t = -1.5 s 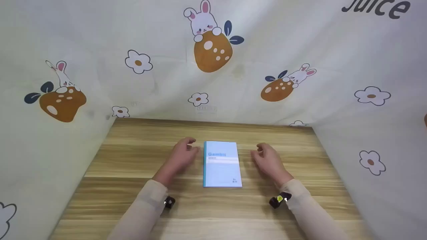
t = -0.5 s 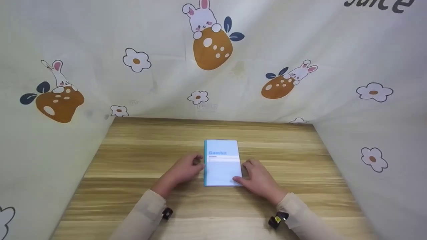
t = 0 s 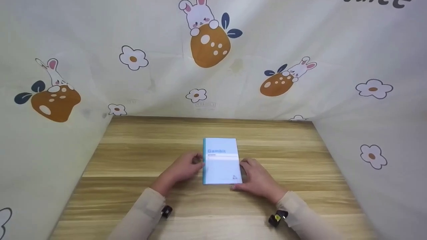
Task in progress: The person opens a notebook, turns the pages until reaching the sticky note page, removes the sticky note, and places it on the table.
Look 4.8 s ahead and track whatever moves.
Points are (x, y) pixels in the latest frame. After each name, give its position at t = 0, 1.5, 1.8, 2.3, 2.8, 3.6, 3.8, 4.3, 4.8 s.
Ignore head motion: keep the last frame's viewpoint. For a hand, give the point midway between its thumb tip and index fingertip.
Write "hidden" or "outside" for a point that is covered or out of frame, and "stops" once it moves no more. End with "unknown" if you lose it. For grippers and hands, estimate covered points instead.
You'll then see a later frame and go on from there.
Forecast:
light blue notebook with white pages: (222, 161) (219, 159) (219, 160) (219, 160) (217, 160) (206, 159) (205, 159) stops
left hand: (201, 162) (217, 158) (221, 153) (217, 152) (206, 150) (183, 157) (187, 162) (193, 165) (194, 165)
right hand: (233, 177) (224, 165) (220, 163) (221, 162) (228, 162) (237, 161) (237, 163) (235, 169) (230, 174)

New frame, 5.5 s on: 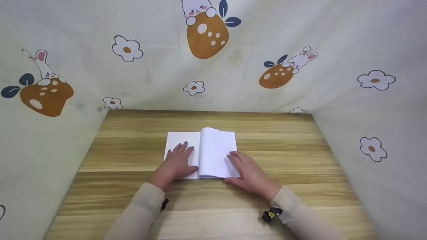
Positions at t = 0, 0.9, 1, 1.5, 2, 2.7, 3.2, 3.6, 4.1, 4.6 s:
right hand: (223, 170) (217, 173) (217, 174) (218, 175) (219, 175) (222, 170) (218, 165) (215, 162) (214, 161) (211, 160)

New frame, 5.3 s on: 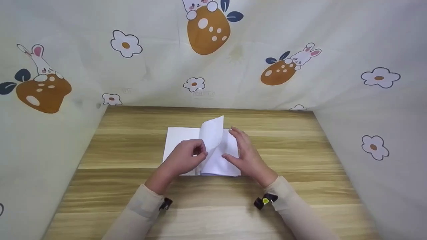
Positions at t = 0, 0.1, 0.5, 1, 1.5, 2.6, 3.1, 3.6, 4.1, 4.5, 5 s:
left hand: (203, 156) (202, 157) (195, 159) (191, 161) (183, 161) (161, 173) (155, 175) (180, 153) (192, 156) (192, 159) unknown
right hand: (223, 145) (224, 146) (221, 152) (220, 158) (220, 161) stops

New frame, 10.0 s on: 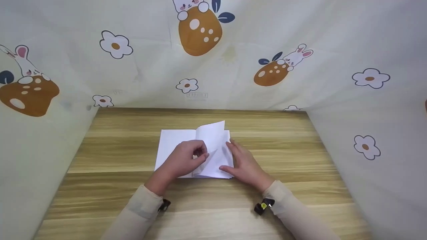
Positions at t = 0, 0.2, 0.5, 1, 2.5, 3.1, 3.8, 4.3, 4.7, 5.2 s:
left hand: (204, 158) (203, 158) (200, 157) (190, 159) (155, 174) (145, 179) (163, 159) (188, 157) (188, 162) (188, 162)
right hand: (221, 156) (217, 159) (215, 162) (215, 163) unknown

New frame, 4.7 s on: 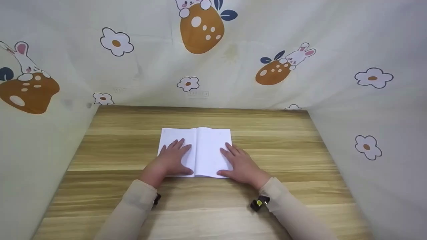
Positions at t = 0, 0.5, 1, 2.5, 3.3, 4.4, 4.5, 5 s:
left hand: (188, 160) (189, 161) (189, 160) (189, 160) (200, 158) (206, 165) (205, 165) (202, 164)
right hand: (216, 162) (216, 165) (218, 175) (220, 172) (216, 166) (218, 156) (220, 154) (219, 159)

